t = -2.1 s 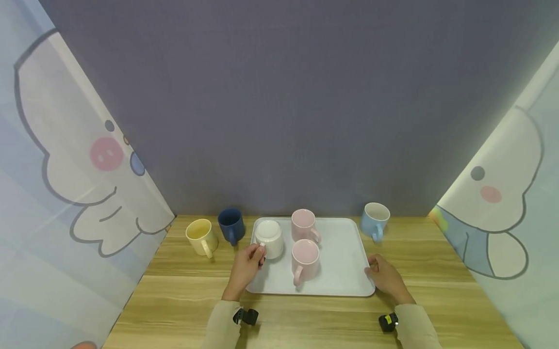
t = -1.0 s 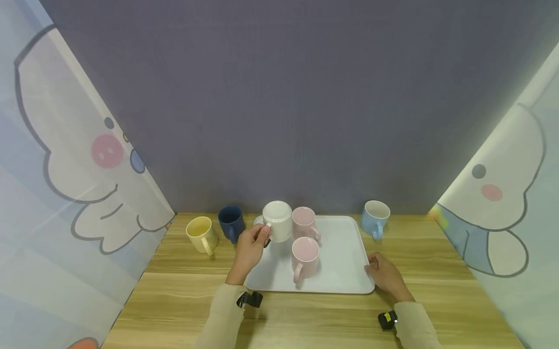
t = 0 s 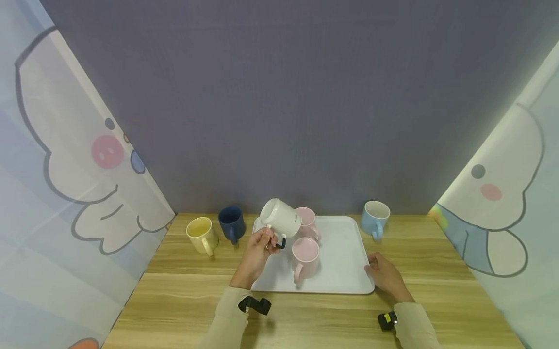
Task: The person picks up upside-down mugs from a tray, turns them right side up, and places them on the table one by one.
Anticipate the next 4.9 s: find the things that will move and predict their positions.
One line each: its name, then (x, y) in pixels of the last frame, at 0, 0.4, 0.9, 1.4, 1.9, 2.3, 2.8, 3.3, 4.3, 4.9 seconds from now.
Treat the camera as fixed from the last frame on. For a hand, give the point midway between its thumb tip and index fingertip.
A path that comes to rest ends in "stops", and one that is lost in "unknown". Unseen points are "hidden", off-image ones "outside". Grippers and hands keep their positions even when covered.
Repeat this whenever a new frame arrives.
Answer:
white mug with black handle: (280, 218) (279, 214) (280, 216) (278, 216) (289, 218) (298, 220) (301, 221) (304, 219) (387, 234) (402, 237)
left hand: (269, 237) (269, 235) (270, 236) (270, 237) (280, 238) (288, 240) (290, 241) (296, 245) (245, 264) (245, 265)
right hand: (371, 268) (371, 269) (371, 268) (372, 268) (339, 250) (311, 245) (312, 244) (318, 242) (389, 255) (406, 253)

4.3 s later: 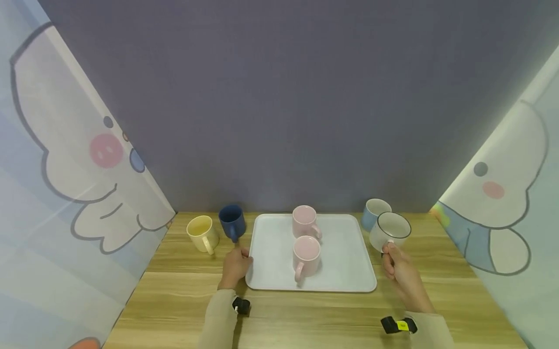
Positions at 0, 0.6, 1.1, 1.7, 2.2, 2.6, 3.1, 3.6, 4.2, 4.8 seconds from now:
white mug with black handle: (390, 233) (404, 235) stops
right hand: (391, 254) (408, 252) (404, 250) (403, 249) (397, 235) (334, 237) (319, 234) (319, 237) (320, 238) (325, 238)

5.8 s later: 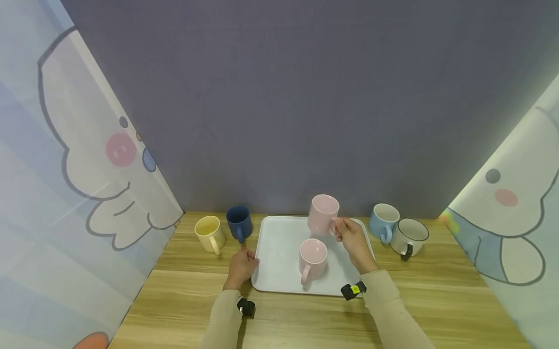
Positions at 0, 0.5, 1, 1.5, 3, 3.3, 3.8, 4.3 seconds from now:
pink mug: (322, 214) (324, 213) (321, 213) (319, 210) (305, 213) (304, 214) (286, 217) (256, 227)
left hand: (253, 265) (253, 265) (253, 265) (253, 265) (301, 237) (301, 239) (286, 240) (257, 248)
right hand: (337, 226) (338, 224) (341, 224) (341, 223) (325, 233) (322, 235) (338, 245) (381, 263)

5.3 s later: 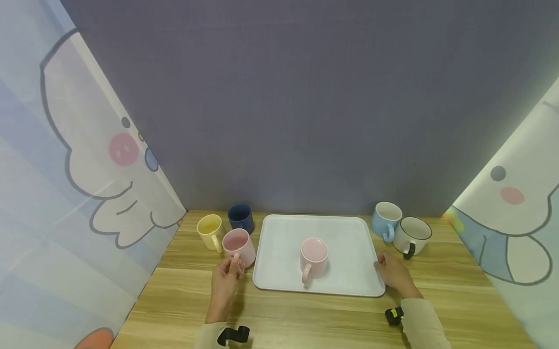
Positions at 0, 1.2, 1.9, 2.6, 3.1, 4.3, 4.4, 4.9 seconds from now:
left hand: (237, 266) (229, 264) (302, 273) (313, 275) (311, 271) (309, 266) (309, 265) (306, 262)

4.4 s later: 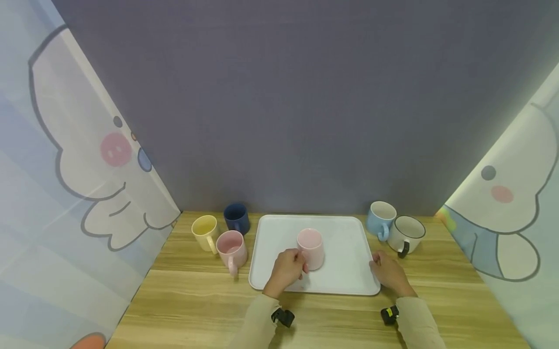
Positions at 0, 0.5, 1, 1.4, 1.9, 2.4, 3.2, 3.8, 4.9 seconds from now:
pink mug: (311, 249) (311, 247) (311, 238) (309, 234) (308, 231) (307, 229) (309, 227) (316, 228) (384, 236)
left hand: (305, 264) (303, 261) (299, 256) (298, 252) (297, 249) (296, 249) (300, 247) (310, 252) (260, 270)
right hand: (377, 265) (376, 266) (377, 267) (377, 266) (377, 266) (377, 267) (332, 252) (328, 246) (393, 260)

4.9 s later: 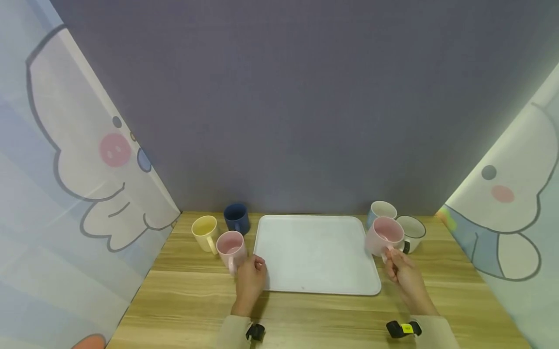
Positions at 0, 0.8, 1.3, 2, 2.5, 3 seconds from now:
pink mug: (384, 237) (391, 248) stops
left hand: (261, 270) (249, 284) (247, 279) (246, 280) (249, 277) (280, 239)
right hand: (394, 260) (404, 271) (405, 277) (402, 275) (407, 262) (351, 233)

